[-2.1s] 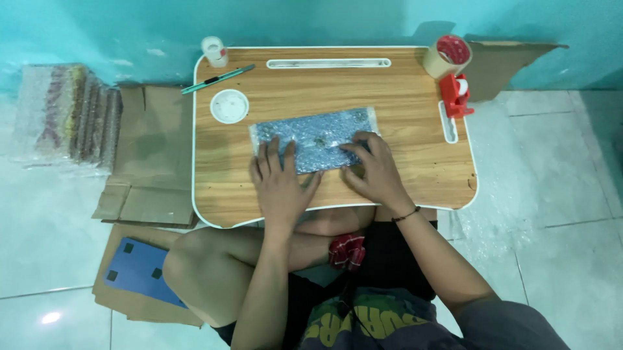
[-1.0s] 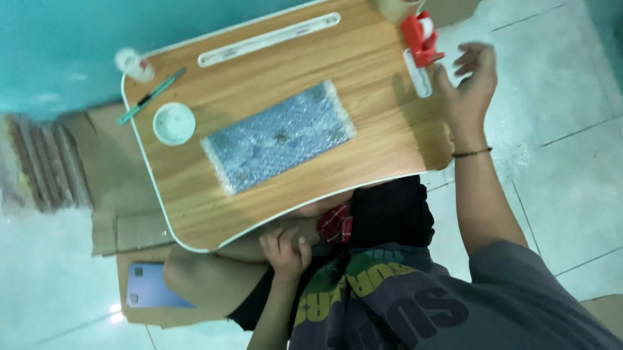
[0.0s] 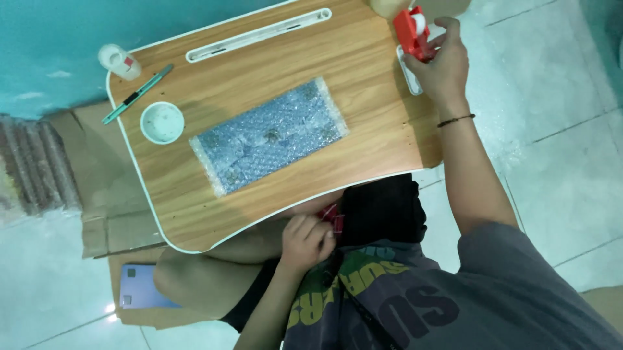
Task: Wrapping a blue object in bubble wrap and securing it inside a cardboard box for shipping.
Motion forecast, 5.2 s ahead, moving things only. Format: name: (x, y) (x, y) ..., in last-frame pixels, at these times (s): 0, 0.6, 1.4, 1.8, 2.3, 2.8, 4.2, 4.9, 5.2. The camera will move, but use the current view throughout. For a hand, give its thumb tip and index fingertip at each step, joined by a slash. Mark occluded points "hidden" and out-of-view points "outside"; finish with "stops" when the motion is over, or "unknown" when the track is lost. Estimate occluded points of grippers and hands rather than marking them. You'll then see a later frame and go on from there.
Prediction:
red tape dispenser: (413, 35) (368, 155) (363, 155) (363, 154) (365, 156) (363, 156) (326, 179) stops
piece of clear tape: hidden hidden hidden hidden hidden (392, 157) (329, 137) (322, 128) (342, 127)
left hand: (329, 227)/(328, 225) (355, 171)/(352, 147) (353, 171)/(352, 150) (350, 169)/(350, 149) (350, 170)/(349, 151) (350, 169)/(349, 150) (329, 186)/(318, 166) stops
right hand: (408, 59)/(438, 23) (381, 177)/(381, 146) (400, 147)/(405, 152) (395, 155)/(404, 159) (389, 159)/(402, 162) (396, 160)/(402, 160) (343, 170)/(331, 137) (352, 172)/(324, 130) (370, 169)/(343, 130)

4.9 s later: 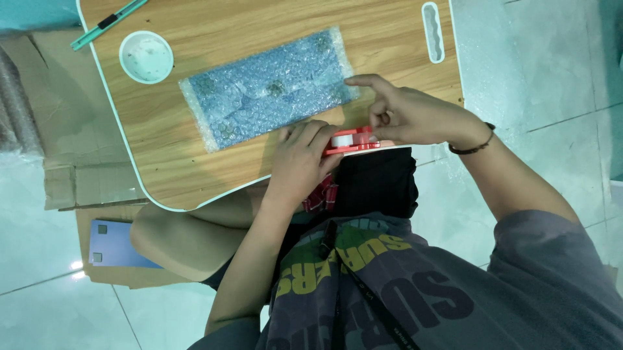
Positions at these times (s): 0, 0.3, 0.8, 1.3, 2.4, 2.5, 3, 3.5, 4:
red tape dispenser: (349, 141) (348, 140) (348, 141) (346, 143) outside stops
piece of clear tape: (349, 83) (367, 86) (363, 90) (404, 85) hidden hidden hidden (332, 114) (320, 73)
piece of clear tape: hidden hidden (382, 137) (384, 108) hidden hidden (316, 156) (307, 154) (244, 135)
left hand: (343, 152)/(337, 128) (342, 153)/(337, 127) (342, 153)/(338, 128) (342, 154)/(336, 128) (315, 200)/(314, 194) (318, 198)/(317, 195) (337, 163)/(323, 132) (306, 153)/(302, 149) (240, 133)/(240, 134)
right hand: (375, 137)/(350, 85) (391, 137)/(367, 89) (383, 139)/(365, 94) (383, 158)/(406, 79) (441, 11)/outside (460, 5)/outside (326, 166)/(335, 124) (314, 161)/(325, 106) (310, 125)/(312, 66)

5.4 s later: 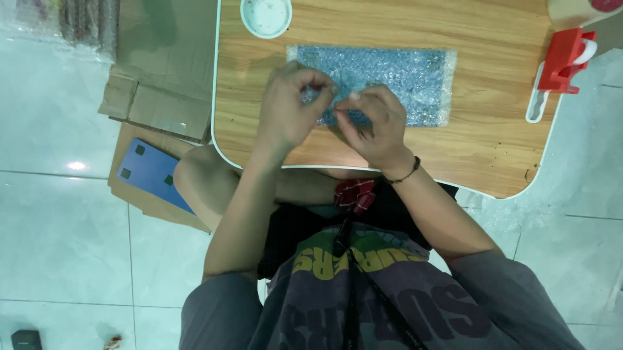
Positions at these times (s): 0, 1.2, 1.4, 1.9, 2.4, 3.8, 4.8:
piece of clear tape: (354, 96) (339, 74) (337, 76) (338, 77) (381, 117) (356, 152) (390, 106)
piece of clear tape: (333, 99) (326, 92) (327, 88) (328, 87) (337, 84) hidden hidden
left hand: (331, 91)/(330, 91) (322, 88)/(314, 67) (322, 86)/(314, 66) (324, 89)/(316, 65) (336, 101)/(318, 61) (351, 170)/(352, 164) (385, 132)/(393, 108)
right hand: (337, 107)/(350, 90) (330, 104)/(335, 71) (329, 105)/(335, 73) (330, 107)/(336, 73) (366, 146)/(378, 112) (393, 137)/(392, 71) (393, 131)/(401, 104)

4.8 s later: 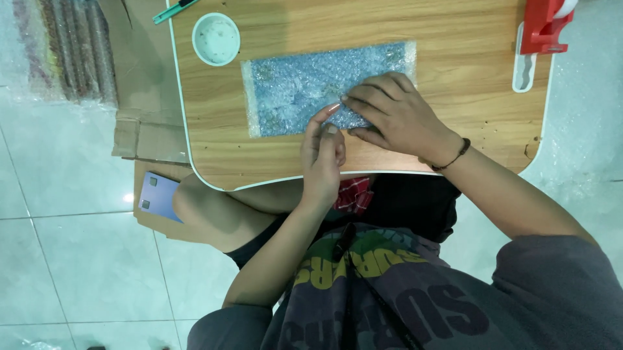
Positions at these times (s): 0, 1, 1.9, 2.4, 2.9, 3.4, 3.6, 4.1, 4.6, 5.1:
red tape dispenser: (545, 23) (545, 23) (545, 23) (545, 23) (545, 23) (545, 23) (542, 49) (472, 99) (461, 113) (461, 115)
left hand: (334, 133)/(339, 107) (334, 119)/(343, 106) (295, 118)/(335, 112) (321, 150)/(334, 130) (309, 202)/(313, 195) (313, 194)/(320, 187) (313, 195)/(320, 189) (436, 175)/(443, 150) (448, 113)/(465, 92) (445, 115)/(458, 94)
right hand: (345, 130)/(346, 101) (361, 108)/(339, 95) (346, 116)/(328, 90) (338, 127)/(318, 104) (356, 229)/(343, 221) (537, 77)/(610, 65) (539, 55)/(556, 59) (480, 133)/(501, 104) (507, 103)/(497, 111) (495, 110)/(487, 124)

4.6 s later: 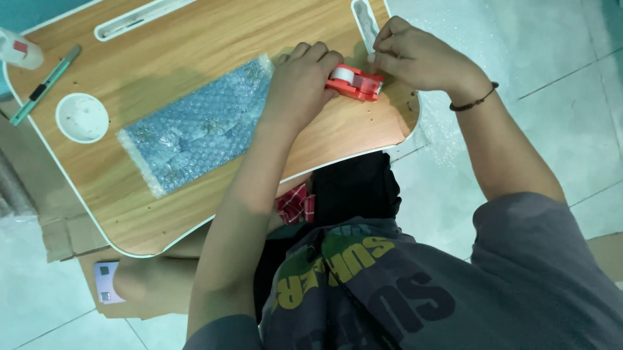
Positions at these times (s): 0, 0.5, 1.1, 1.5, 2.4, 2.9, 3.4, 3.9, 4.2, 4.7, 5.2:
red tape dispenser: (351, 82) (350, 84) (351, 84) (351, 83) (351, 81) outside outside stops
piece of clear tape: hidden hidden hidden (381, 82) (386, 90) (337, 110) (277, 135) (274, 139) (283, 132) (280, 118) (277, 117)
left hand: (333, 87)/(337, 63) (333, 90)/(333, 67) (330, 91)/(332, 66) (329, 90)/(330, 66) (332, 87)/(332, 63) (348, 177)/(349, 145) (273, 191)/(272, 189) (277, 144)/(284, 152) (280, 144)/(290, 140) (279, 133)/(285, 122) (276, 137)/(293, 128)
right hand: (375, 57)/(376, 68) (367, 69)/(372, 83) (373, 78)/(377, 76) (387, 80)/(390, 85) (389, 97)/(396, 80) (373, 25)/outside (329, 128)/(274, 120) (308, 153)/(281, 135) (307, 105)/(292, 85) (305, 115)/(277, 105) (298, 127)/(270, 104)

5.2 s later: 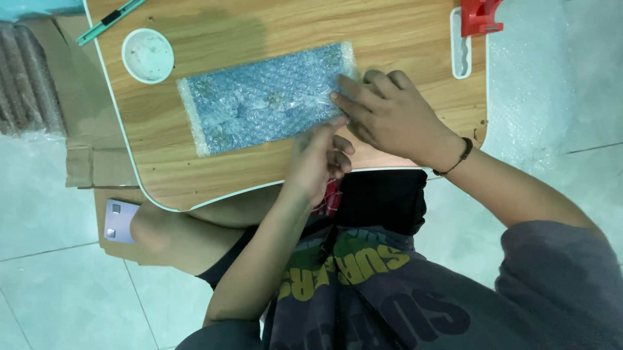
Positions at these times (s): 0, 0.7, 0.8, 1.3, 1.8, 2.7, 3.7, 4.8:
blue plate in bubble wrap: (270, 99) (270, 99) (270, 99) (256, 89) (288, 42) (282, 85) (272, 100) (291, 106)
left hand: (331, 125)/(346, 120) (289, 197)/(302, 196) (274, 189)/(288, 187) (291, 198)/(297, 189) (291, 201)/(295, 192) (322, 120)/(275, 87) (221, 113)/(175, 86) (316, 212)/(313, 221)
right hand: (353, 120)/(334, 91) (339, 133)/(316, 97) (340, 132)/(316, 101) (295, 136)/(277, 79) (343, 39)/(335, 34) (263, 50)/(234, 15) (315, 102)/(311, 56) (339, 116)/(339, 81)

